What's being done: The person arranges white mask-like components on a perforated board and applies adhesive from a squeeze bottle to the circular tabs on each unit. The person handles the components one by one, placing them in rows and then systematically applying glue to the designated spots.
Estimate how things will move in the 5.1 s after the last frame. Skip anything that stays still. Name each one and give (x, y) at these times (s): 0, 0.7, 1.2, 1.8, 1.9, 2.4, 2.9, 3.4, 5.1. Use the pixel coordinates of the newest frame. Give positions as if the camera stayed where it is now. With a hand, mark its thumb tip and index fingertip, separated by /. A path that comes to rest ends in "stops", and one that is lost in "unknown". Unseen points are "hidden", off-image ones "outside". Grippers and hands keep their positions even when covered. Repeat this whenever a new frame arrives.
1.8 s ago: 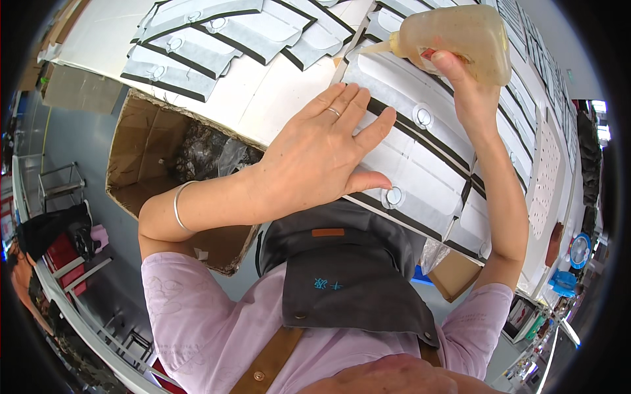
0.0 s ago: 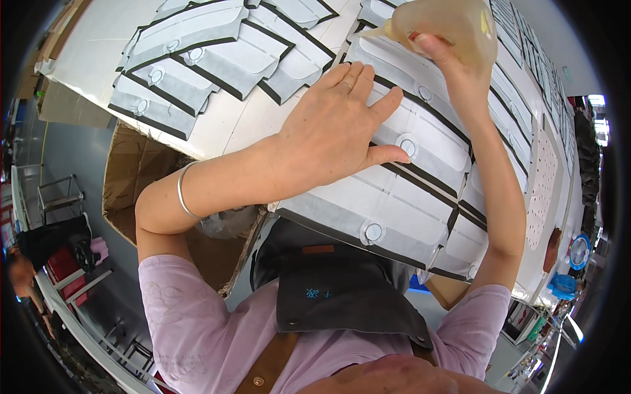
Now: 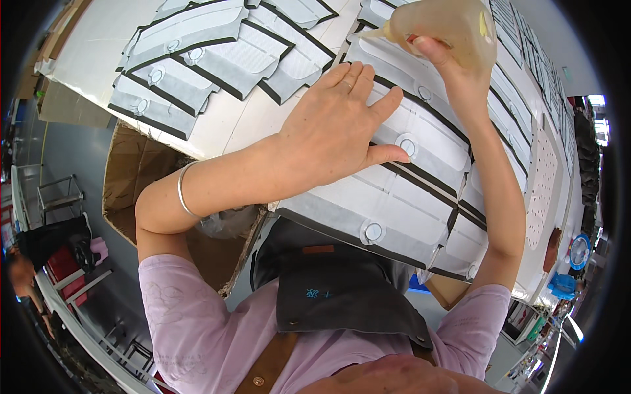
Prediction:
translucent squeeze bottle of glue: (443, 32) (528, 23) (447, 2) outside outside (527, 6) outside outside (604, 202)
left hand: (398, 158)/(396, 92) (414, 126)/(409, 67) (417, 94)/(401, 44) (416, 96)/(403, 45) (416, 97)/(405, 46) (415, 93)/(405, 42) (424, 61)/(401, 17) (427, 69)/(401, 21) (412, 42)/(386, 11)
right hand: (422, 38)/(425, 20) (530, 12)/outside outside outside outside unknown

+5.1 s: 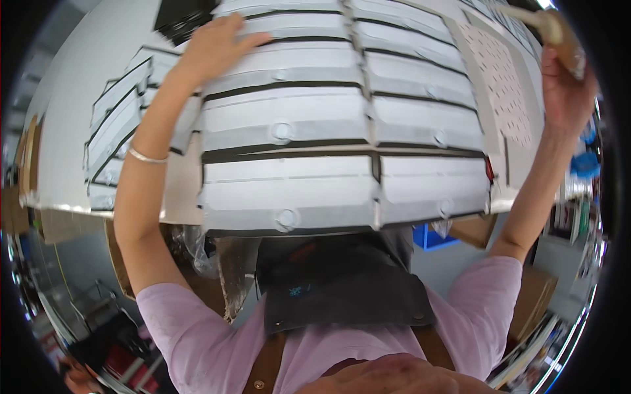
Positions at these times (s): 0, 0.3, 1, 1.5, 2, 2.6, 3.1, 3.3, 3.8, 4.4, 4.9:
translucent squeeze bottle of glue: (562, 41) (548, 157) (531, 166) (528, 178) (546, 166) (529, 123) (526, 128) (525, 126) (569, 121) (513, 82) (517, 88)
left hand: (265, 38)/(238, 26) (265, 26)/(249, 11) (455, 238)/(471, 190) (453, 240)/(470, 195) (451, 239)/(471, 196) (462, 173)/(468, 137) (459, 177)/(465, 137) (458, 177)/(465, 138) (460, 175)/(468, 138) (461, 129)/(456, 97) (462, 131)/(455, 97)

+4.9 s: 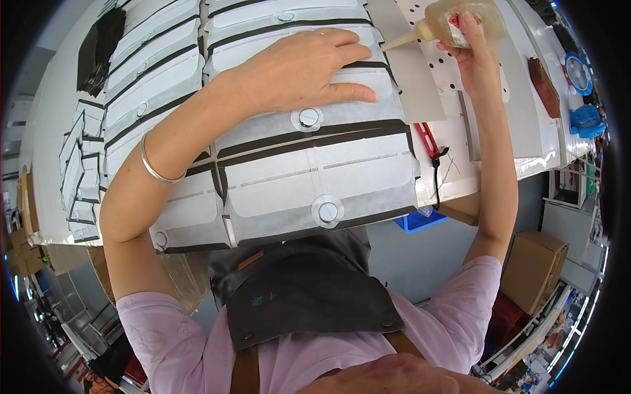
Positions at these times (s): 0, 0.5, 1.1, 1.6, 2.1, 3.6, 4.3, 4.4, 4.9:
translucent squeeze bottle of glue: (463, 22) (531, 6) outside outside outside hidden (516, 121) (535, 139) (535, 139)
left hand: (367, 98)/(360, 54) (368, 95)/(364, 53) (357, 52)/(344, 15) (356, 53)/(344, 15) (360, 33)/(347, 12) (348, 17)/outside (322, 126)/(344, 63) (299, 172)/(322, 98) (220, 215)/(212, 156)
right hand: (468, 19)/(454, 7) (531, 4)/outside outside outside outside unknown

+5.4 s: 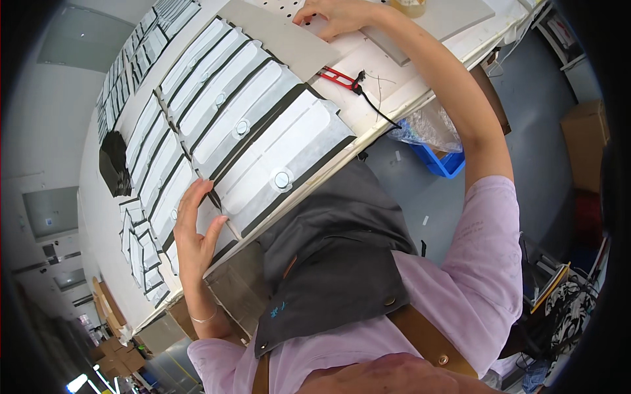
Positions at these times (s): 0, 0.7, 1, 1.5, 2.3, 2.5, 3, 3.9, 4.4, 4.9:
long gray cardboard strip: (281, 36) (297, 51) (285, 42) (278, 40) (276, 42) (279, 42) (276, 43) (282, 47) (251, 28) (251, 28)
folded white fabric strip: hidden hidden hidden hidden hidden hidden hidden (314, 19) (343, 6) (345, 12)
narrow white fabric strip: hidden hidden hidden hidden hidden hidden hidden hidden (337, 31) (344, 54)
left hand: (225, 214)/(205, 183) (293, 36)/(317, 23) (252, 35)/(296, 21) (249, 34)/(288, 22) (247, 34)/(285, 22) (249, 35)/(287, 23) (253, 36)/(292, 24) (255, 43)/(294, 24) (339, 17)/(331, 15) (344, 24)/(339, 23)
right hand: (313, 42)/(298, 25) (296, 33)/(283, 22) (289, 60)/(289, 39) (281, 68)/(263, 41) (287, 62)/(273, 44) (299, 58)/(288, 38) (297, 59)/(282, 41) (321, 29)/(312, 17) (351, 16)/(342, 10) (344, 22)/(338, 17)

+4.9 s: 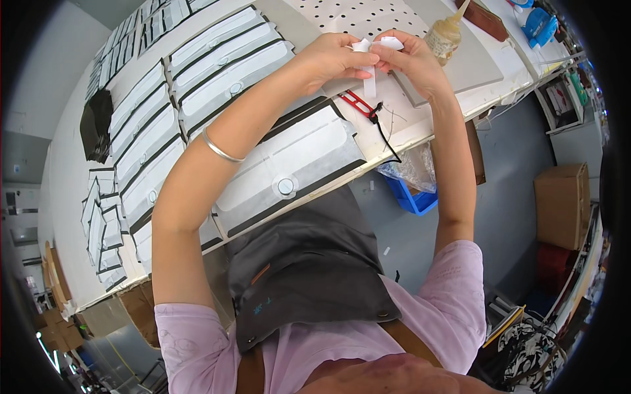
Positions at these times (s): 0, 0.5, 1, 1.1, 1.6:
folded white fabric strip: (379, 44) (364, 44) (355, 33) (352, 36) (332, 46)
narrow white fabric strip: (370, 83) (365, 89) (365, 89) (365, 89) (369, 63)
left hand: (377, 56)/(368, 52) (386, 60)/(369, 48) (369, 45)/(369, 43) (364, 45)/(363, 44) (343, 61)/(348, 56)
right hand: (375, 53)/(369, 47) (378, 48)/(368, 38) (387, 47)/(378, 31) (385, 61)/(381, 48) (373, 55)/(374, 50)

